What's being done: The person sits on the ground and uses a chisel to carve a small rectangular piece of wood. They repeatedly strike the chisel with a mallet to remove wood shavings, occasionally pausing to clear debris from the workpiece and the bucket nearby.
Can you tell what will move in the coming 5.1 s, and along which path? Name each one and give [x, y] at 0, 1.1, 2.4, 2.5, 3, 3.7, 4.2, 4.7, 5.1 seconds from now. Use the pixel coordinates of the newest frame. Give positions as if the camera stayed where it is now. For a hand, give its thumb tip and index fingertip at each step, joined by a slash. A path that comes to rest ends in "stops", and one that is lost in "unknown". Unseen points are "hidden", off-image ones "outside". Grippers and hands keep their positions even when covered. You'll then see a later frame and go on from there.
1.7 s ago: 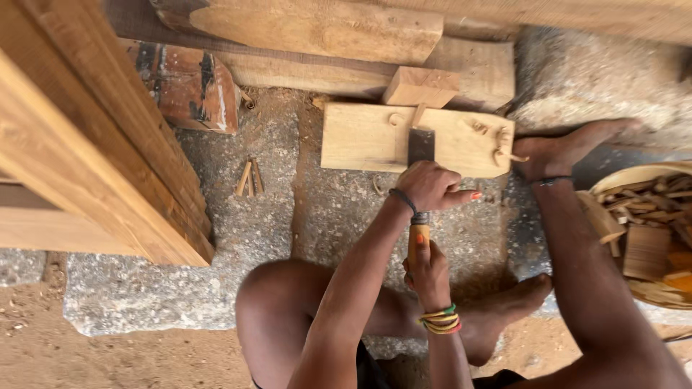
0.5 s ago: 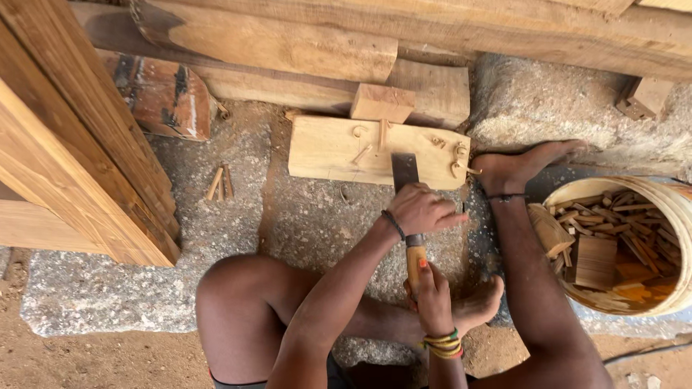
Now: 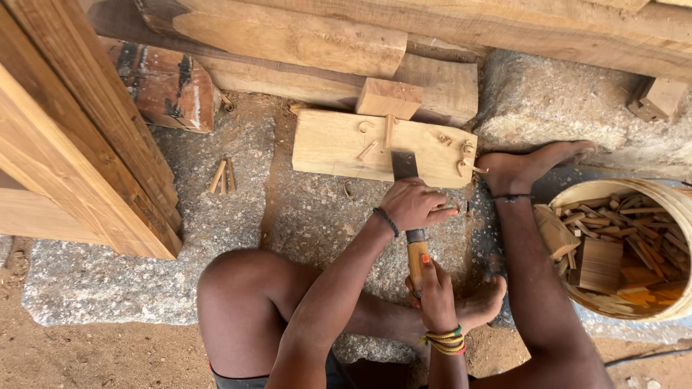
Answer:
wide chisel with wooden handle: [413, 221] [408, 217] [400, 186] [418, 196] [419, 217] [421, 223] [410, 220] [408, 221] [400, 209]
left hand: [455, 214]/[436, 208] [445, 201]/[428, 201] [431, 169]/[423, 160] [416, 167]/[409, 153] [391, 161]/[383, 143] [435, 191]/[427, 156] [452, 213]/[436, 207] [451, 215]/[424, 208] [446, 215]/[425, 205]
right hand: [591, 148]/[570, 157] [592, 150]/[576, 162] [600, 152]/[568, 130] [604, 153]/[565, 121] [598, 155]/[578, 156] [598, 156]/[580, 157] [599, 159]/[574, 149] [588, 158]/[571, 155] [574, 156]/[560, 154]

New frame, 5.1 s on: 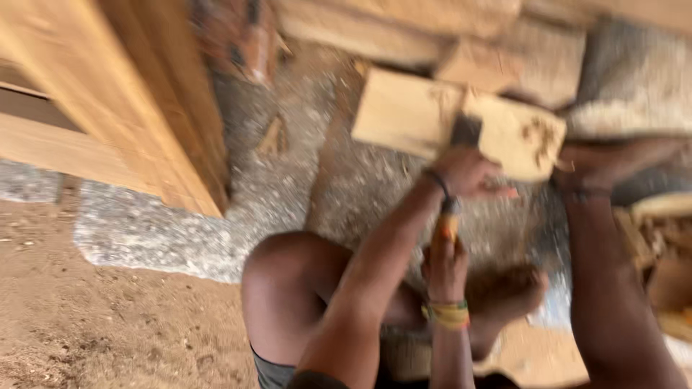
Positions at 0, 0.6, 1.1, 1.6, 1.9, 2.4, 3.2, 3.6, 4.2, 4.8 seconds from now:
wide chisel with wooden handle: [453, 189] [456, 181] [459, 180] [459, 174] [477, 185] [482, 210] [472, 207] [467, 206] [465, 202] [472, 173]
left hand: [509, 204]/[483, 188] [513, 177]/[483, 165] [517, 181]/[486, 170] [512, 174]/[486, 163] [532, 192]/[505, 179] [541, 217]/[515, 206] [529, 199]/[501, 193] [524, 194]/[500, 188] [526, 196]/[501, 186] [533, 164]/[507, 151]
right hand: outside/[662, 149] outside/[680, 162] outside/[669, 154] [685, 166]/[663, 171] outside/[684, 149] outside/[686, 156] outside/[691, 158] [661, 120]/outside [638, 143]/[629, 154] [468, 216]/[455, 224]

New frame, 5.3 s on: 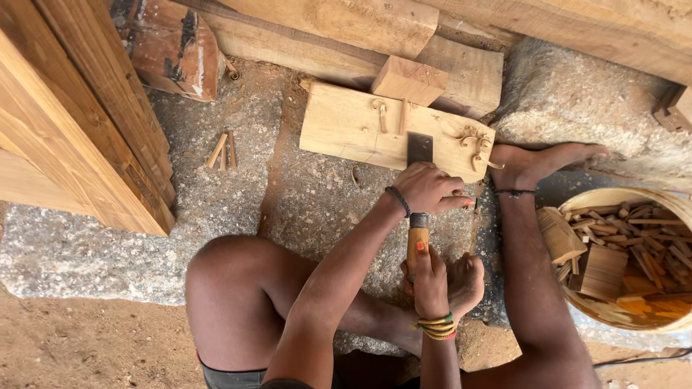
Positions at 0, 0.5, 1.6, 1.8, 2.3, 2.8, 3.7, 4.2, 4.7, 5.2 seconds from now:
wide chisel with wooden handle: [418, 207] [420, 212] [415, 211] [413, 207] [408, 194] [405, 182] [436, 215] [446, 229] [441, 230] [440, 228]
small wooden peg being carved: [403, 117] [403, 117] [403, 117] [403, 117] [403, 117] [403, 117] [403, 117] [427, 123] [402, 123] [403, 126]
left hand: [470, 205]/[452, 194] [468, 202]/[447, 198] [462, 193]/[439, 193] [461, 194]/[441, 191] [458, 180]/[431, 177] [452, 183]/[426, 178] [460, 192]/[456, 175] [412, 135]/[403, 125] [399, 133]/[386, 132] [407, 143]/[388, 114]
right hand: [423, 245]/[410, 259] [428, 251]/[413, 262] [416, 245]/[406, 262] [411, 243]/[402, 258] [405, 225]/[398, 239] [397, 222]/[390, 227] [450, 248]/[438, 252] [449, 269]/[434, 270] [443, 268]/[430, 271] [444, 268]/[426, 271]

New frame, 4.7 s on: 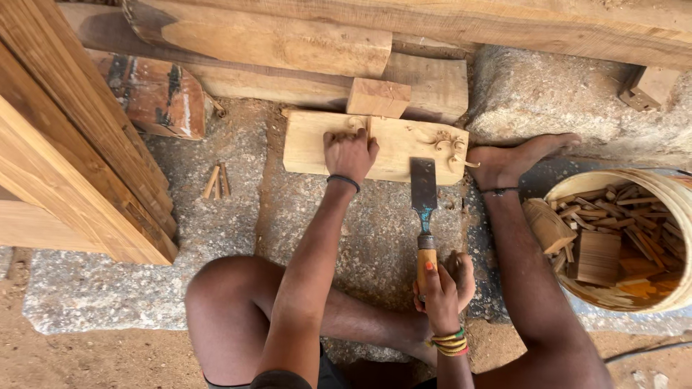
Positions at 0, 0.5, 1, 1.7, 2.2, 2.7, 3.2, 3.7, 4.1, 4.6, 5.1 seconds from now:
wide chisel with wooden handle: [426, 226] [424, 224] [413, 220] [397, 211] [389, 215] [386, 209] [386, 207] [381, 191] [391, 186] [402, 203] [436, 209]
left hand: [372, 138]/[361, 139] [381, 146]/[360, 122] [374, 146]/[369, 127] [439, 204]/[428, 192] [430, 200]/[410, 198] [429, 199]/[413, 192] [432, 197]/[414, 191] [428, 185]/[416, 172] [378, 160]/[370, 138] [376, 154]/[368, 138] [389, 159]/[371, 131]
right hand: [432, 263]/[421, 268] [431, 262]/[416, 268] [572, 133]/[552, 134] [412, 245]/[403, 256] [399, 252]/[390, 266] [390, 247]/[383, 258] [382, 238]/[376, 251] [382, 224]/[374, 233] [397, 226]/[381, 233] [403, 241]/[393, 247] [435, 245]/[417, 248]

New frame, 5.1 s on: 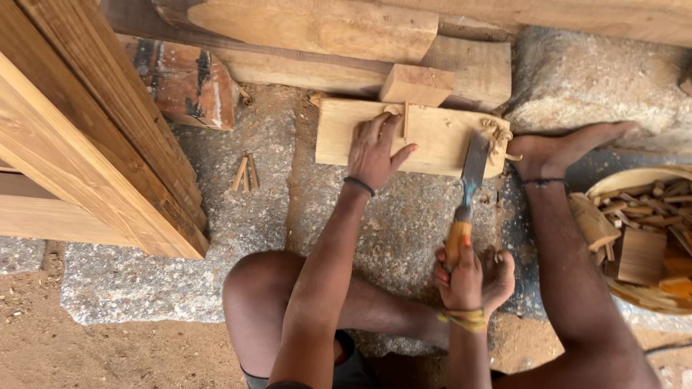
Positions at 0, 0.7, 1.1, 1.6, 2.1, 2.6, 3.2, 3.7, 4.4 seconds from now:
wide chisel with wooden handle: [466, 202] [423, 211] [417, 209] [416, 203] [415, 181] [437, 188] [431, 213] [430, 208] [426, 210]
left hand: [416, 147]/[398, 117] [467, 206]/[450, 194] [465, 202]/[436, 197] [465, 203]/[440, 189] [465, 179]/[439, 169] [463, 185]/[454, 170] [478, 206]/[455, 204] [473, 201]/[458, 195] [471, 192]/[454, 193]
right hand: [464, 239]/[444, 242] [439, 250]/[423, 263] [429, 247]/[419, 266] [417, 240]/[409, 255] [413, 216]/[404, 229] [437, 227]/[421, 233] [446, 254]/[433, 268] [443, 253]/[432, 267] [433, 249]/[426, 267]

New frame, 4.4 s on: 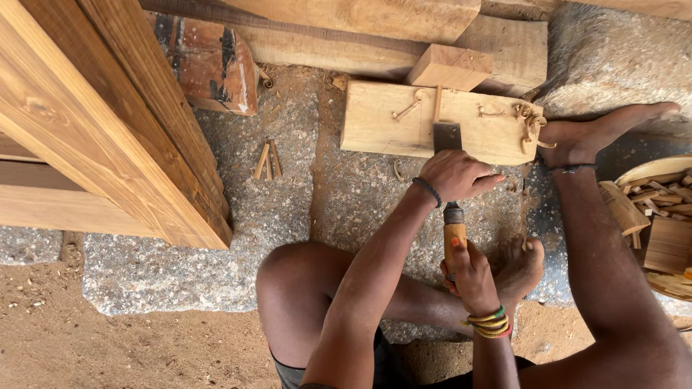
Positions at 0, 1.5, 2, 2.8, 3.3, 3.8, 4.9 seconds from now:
wide chisel with wooden handle: [452, 201] [444, 164] [476, 185] [469, 199] [454, 202] [445, 196] [430, 166]
left hand: [500, 183]/[480, 183] [492, 153]/[467, 148] [436, 127]/[425, 108] [426, 125]/[414, 111] [498, 199]/[489, 180] [490, 181]/[473, 181] [449, 152]/[449, 138]
right hand: [460, 240]/[451, 258] [445, 200]/[434, 215] [473, 224]/[458, 230] [474, 240]/[459, 249] [470, 243]/[450, 255] [459, 238]/[440, 254] [438, 205]/[420, 213]

